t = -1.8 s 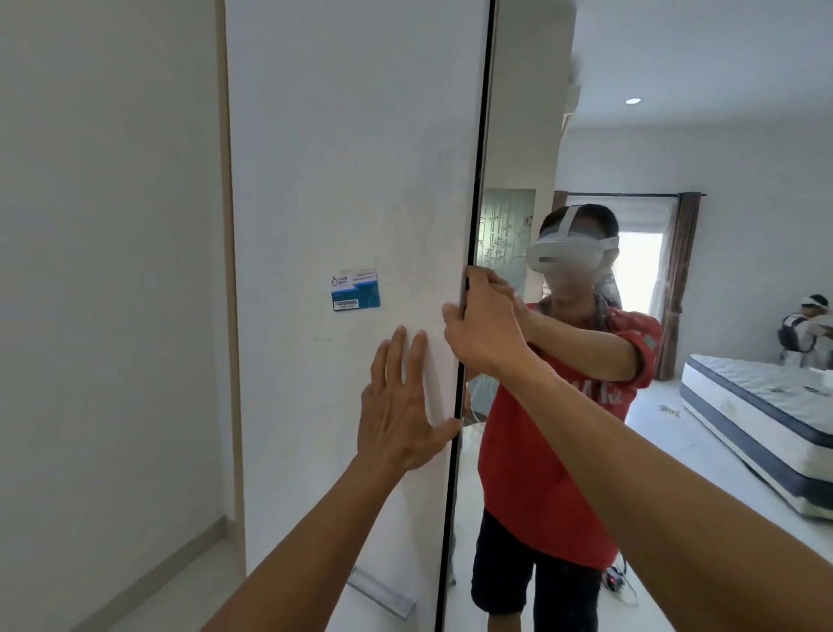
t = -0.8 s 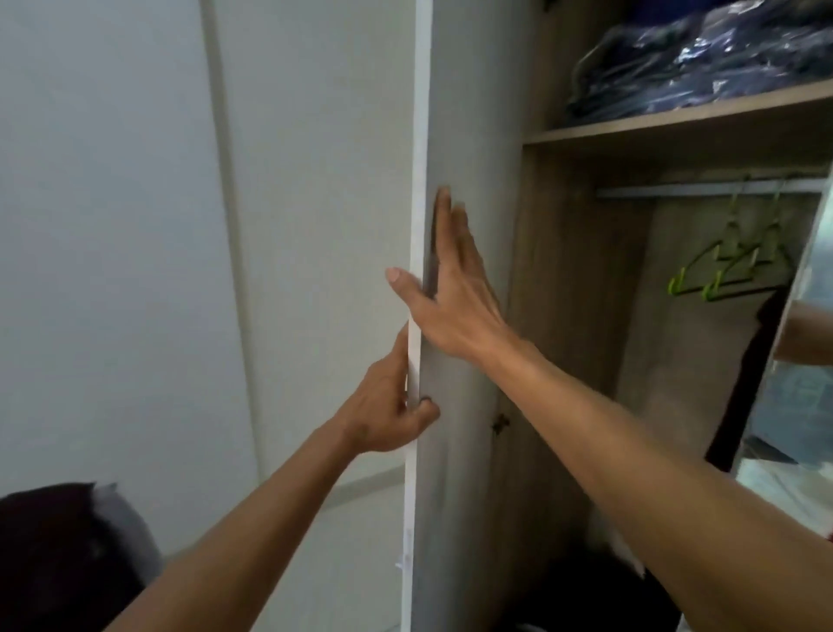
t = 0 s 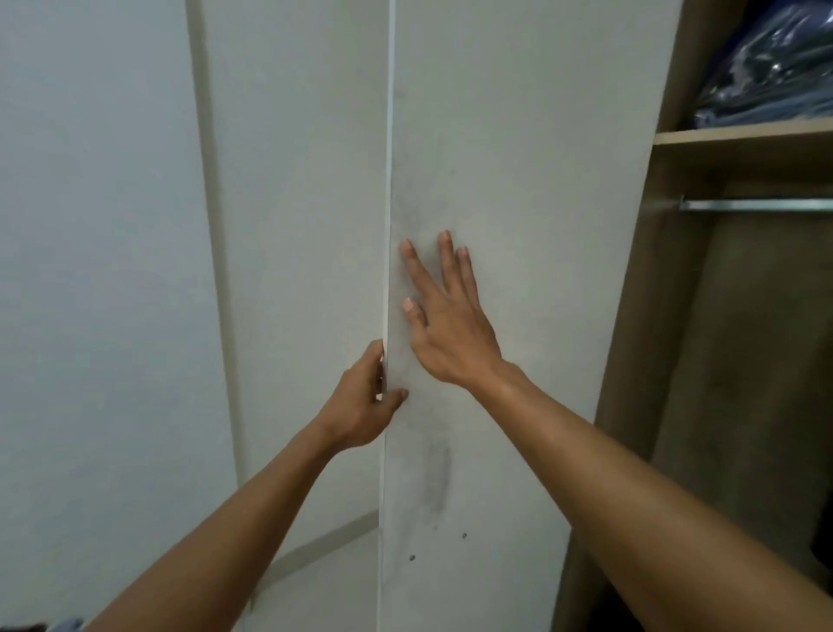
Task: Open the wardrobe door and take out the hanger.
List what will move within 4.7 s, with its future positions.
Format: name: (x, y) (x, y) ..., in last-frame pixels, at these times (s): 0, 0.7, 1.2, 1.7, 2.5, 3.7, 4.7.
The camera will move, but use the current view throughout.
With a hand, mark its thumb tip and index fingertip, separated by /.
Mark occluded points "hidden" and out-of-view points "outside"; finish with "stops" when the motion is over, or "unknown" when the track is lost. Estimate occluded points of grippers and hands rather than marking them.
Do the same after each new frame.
white wardrobe door: (505, 319) (524, 337) stops
left hand: (403, 392)/(402, 353) (474, 393)/(452, 320) outside outside unknown
right hand: (412, 295)/(413, 236) (569, 343)/(565, 302) outside outside unknown

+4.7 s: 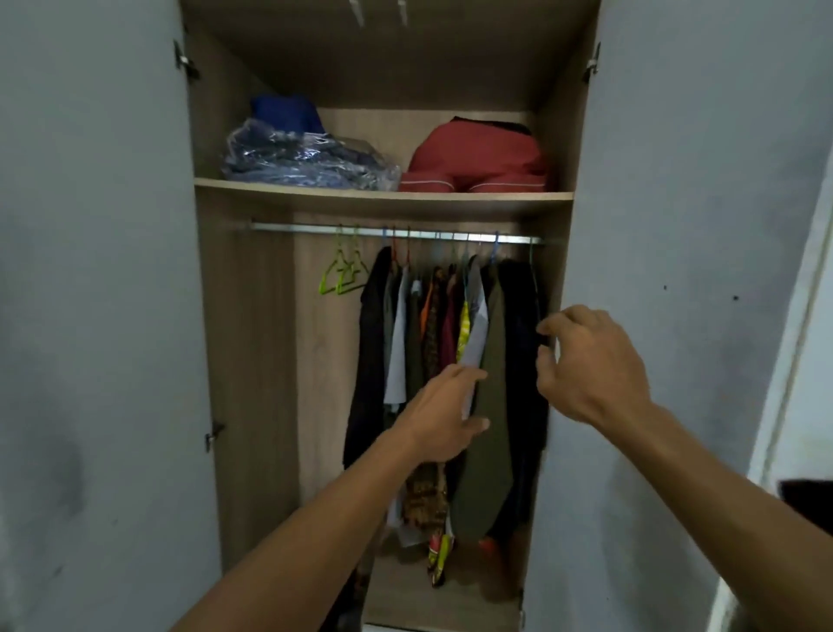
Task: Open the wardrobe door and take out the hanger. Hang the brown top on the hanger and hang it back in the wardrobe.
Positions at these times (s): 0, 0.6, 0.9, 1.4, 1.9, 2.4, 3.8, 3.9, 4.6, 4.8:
green plastic hanger: (355, 270) (355, 270) (355, 270) (355, 270) (353, 273) (367, 266) (380, 280) (368, 291) outside outside
left hand: (490, 417)/(486, 367) (321, 371)/(322, 354) (297, 317)/(297, 304) (319, 248)/(319, 226) (324, 240)/(328, 222) (325, 240)/(327, 219) (349, 265)/(342, 276) (335, 276)/(322, 287) outside outside
right hand: (549, 352)/(548, 330) (381, 351)/(384, 348) (352, 308)/(354, 309) (346, 259)/(354, 252) (347, 268)/(350, 267) (356, 260)/(361, 256) (403, 273)/(388, 257) (382, 285)/(375, 265) outside outside

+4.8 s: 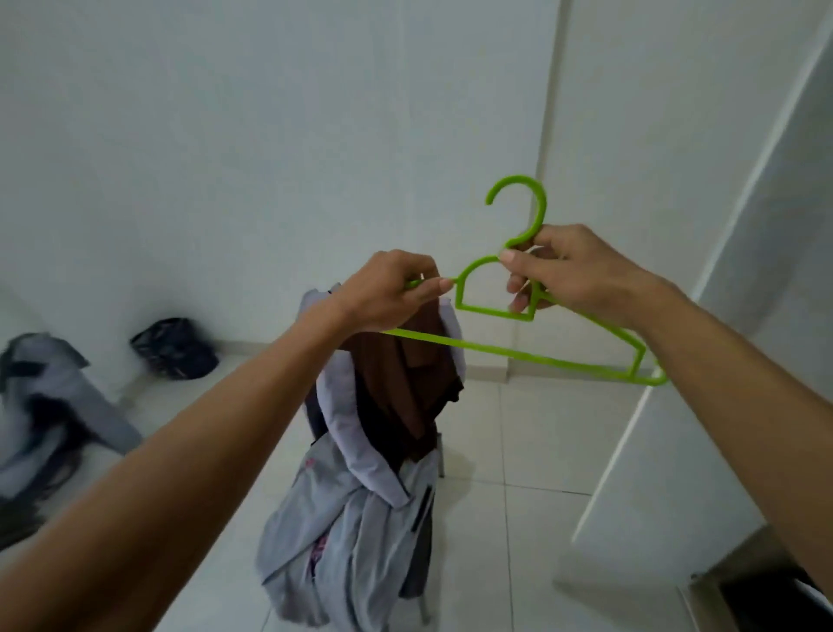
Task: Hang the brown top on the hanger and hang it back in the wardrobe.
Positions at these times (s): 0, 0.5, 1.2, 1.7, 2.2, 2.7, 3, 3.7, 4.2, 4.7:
green plastic hanger: (500, 309) (349, 312) (396, 285) (400, 307) (401, 286) (360, 254) (331, 264) (343, 286) (328, 244) (361, 239)
brown long-sleeved top: (406, 375) (406, 375) (406, 375) (403, 370) (398, 341) (365, 312) (332, 336) (306, 338) (311, 317) (362, 319)
left hand: (450, 281)/(428, 298) (300, 300)/(300, 312) (347, 265)/(340, 279) (365, 281)/(349, 289) (352, 254)/(350, 256) (314, 249)/(319, 259) (280, 254)/(292, 258) (271, 177)/(297, 195) (260, 244)/(267, 219) (279, 219)/(303, 241)
right hand: (498, 254)/(502, 261) (326, 250)/(350, 284) (377, 250)/(392, 260) (380, 279)/(398, 278) (390, 259)/(394, 260) (351, 226)/(338, 213) (324, 223)/(300, 207) (303, 225)/(302, 203) (295, 165)/(292, 164) (338, 155)/(334, 155)

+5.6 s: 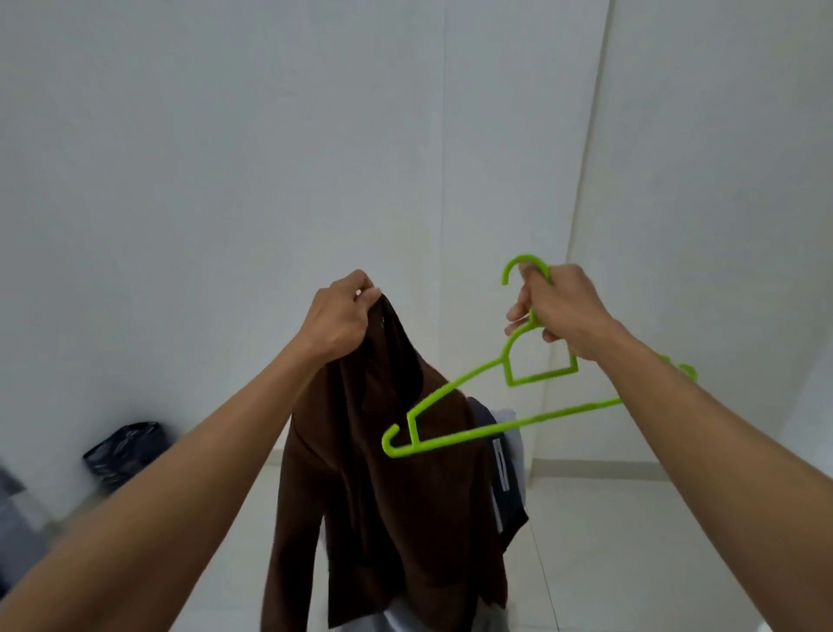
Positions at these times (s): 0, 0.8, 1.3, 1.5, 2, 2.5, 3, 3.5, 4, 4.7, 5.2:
green plastic hanger: (540, 374) (415, 344) (406, 324) (382, 301) (348, 328) (349, 328) (344, 328) (365, 326) (377, 325) (473, 290) (438, 289)
brown long-sleeved top: (391, 482) (367, 494) (354, 481) (348, 482) (361, 476) (406, 465) (400, 461) (375, 462) (383, 470) (456, 450) (446, 461)
left hand: (373, 283)/(371, 299) (392, 280)/(393, 295) (387, 285)/(386, 306) (360, 268)/(360, 288) (317, 298)/(330, 304) (322, 312)/(332, 313) (333, 284)/(319, 316) (365, 268)/(339, 297) (378, 278)/(361, 277) (339, 310)/(319, 321) (353, 302)/(352, 309)
right hand: (525, 264)/(518, 297) (418, 226)/(414, 261) (396, 231)/(423, 234) (391, 323)/(415, 330) (457, 331)/(456, 330) (454, 273)/(462, 285) (473, 287)/(478, 287) (449, 296)/(441, 283) (423, 306)/(420, 307) (533, 274)/(532, 285) (501, 272)/(499, 279)

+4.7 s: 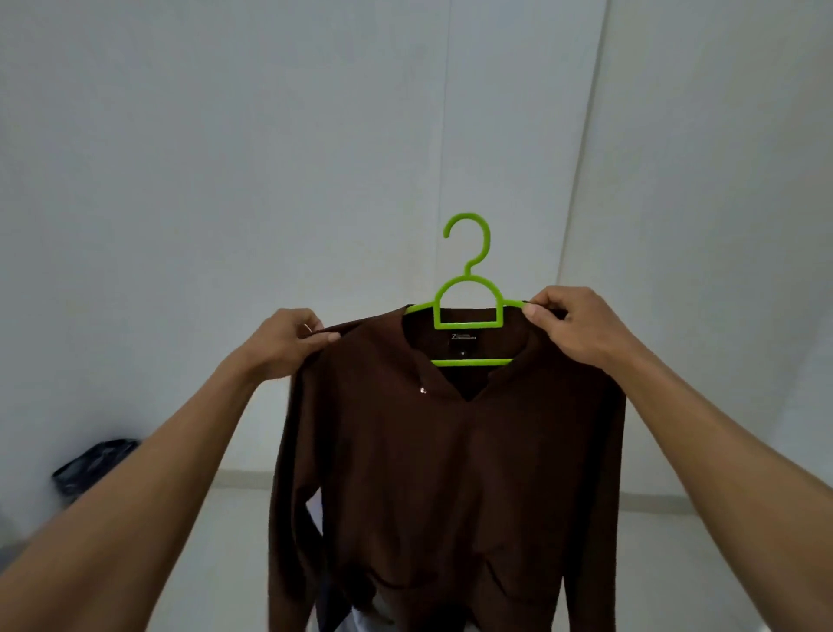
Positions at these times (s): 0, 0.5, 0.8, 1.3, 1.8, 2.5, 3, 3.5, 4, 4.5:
green plastic hanger: (469, 321) (436, 318) (441, 302) (464, 297) (428, 314) (394, 316) (399, 300) (442, 301) (456, 296) (497, 293)
brown long-sleeved top: (449, 476) (439, 486) (441, 474) (450, 467) (426, 474) (406, 473) (399, 461) (419, 465) (439, 462) (484, 455)
left hand: (340, 334)/(320, 345) (354, 328)/(353, 334) (350, 321)/(345, 302) (314, 331)/(312, 317) (359, 306)/(366, 313) (325, 307)/(334, 309) (328, 291)/(337, 292) (310, 314)/(312, 316) (358, 299)/(360, 297) (418, 286)/(423, 295)
right hand: (525, 308)/(524, 318) (496, 304)/(494, 311) (503, 290)/(499, 298) (526, 290)/(519, 294) (493, 298)/(489, 313) (501, 326)/(512, 318) (488, 311)/(487, 314) (515, 306)/(511, 312) (531, 299)/(525, 306) (577, 295)/(569, 300)

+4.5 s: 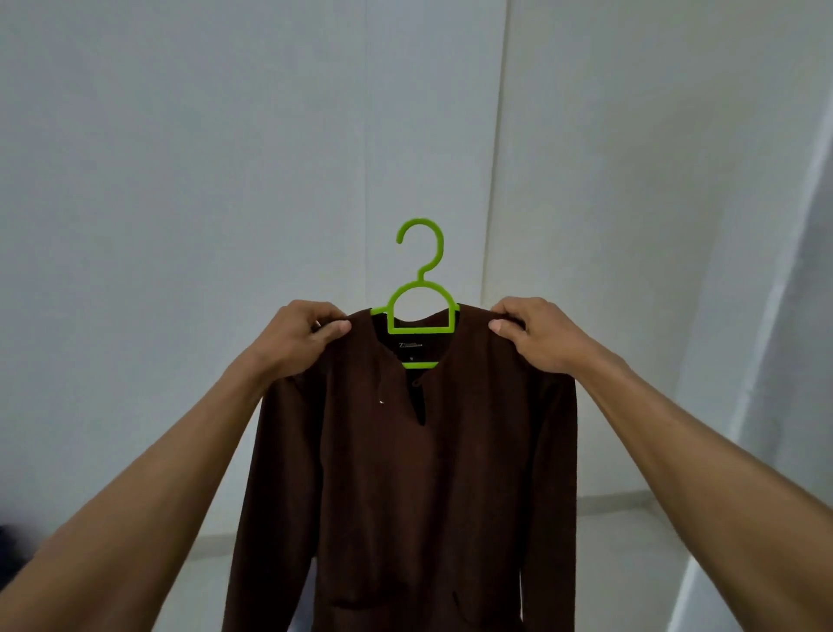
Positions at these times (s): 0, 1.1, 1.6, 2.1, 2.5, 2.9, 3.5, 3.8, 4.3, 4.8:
green plastic hanger: (422, 324) (646, 369) outside outside outside outside outside outside outside outside
brown long-sleeved top: (419, 485) (573, 597) outside outside outside outside outside outside outside outside
left hand: (345, 322)/(350, 330) (543, 337)/(546, 345) outside outside outside outside outside outside outside outside
right hand: (492, 322)/(486, 327) (777, 381)/(780, 402) outside outside outside outside outside outside outside outside

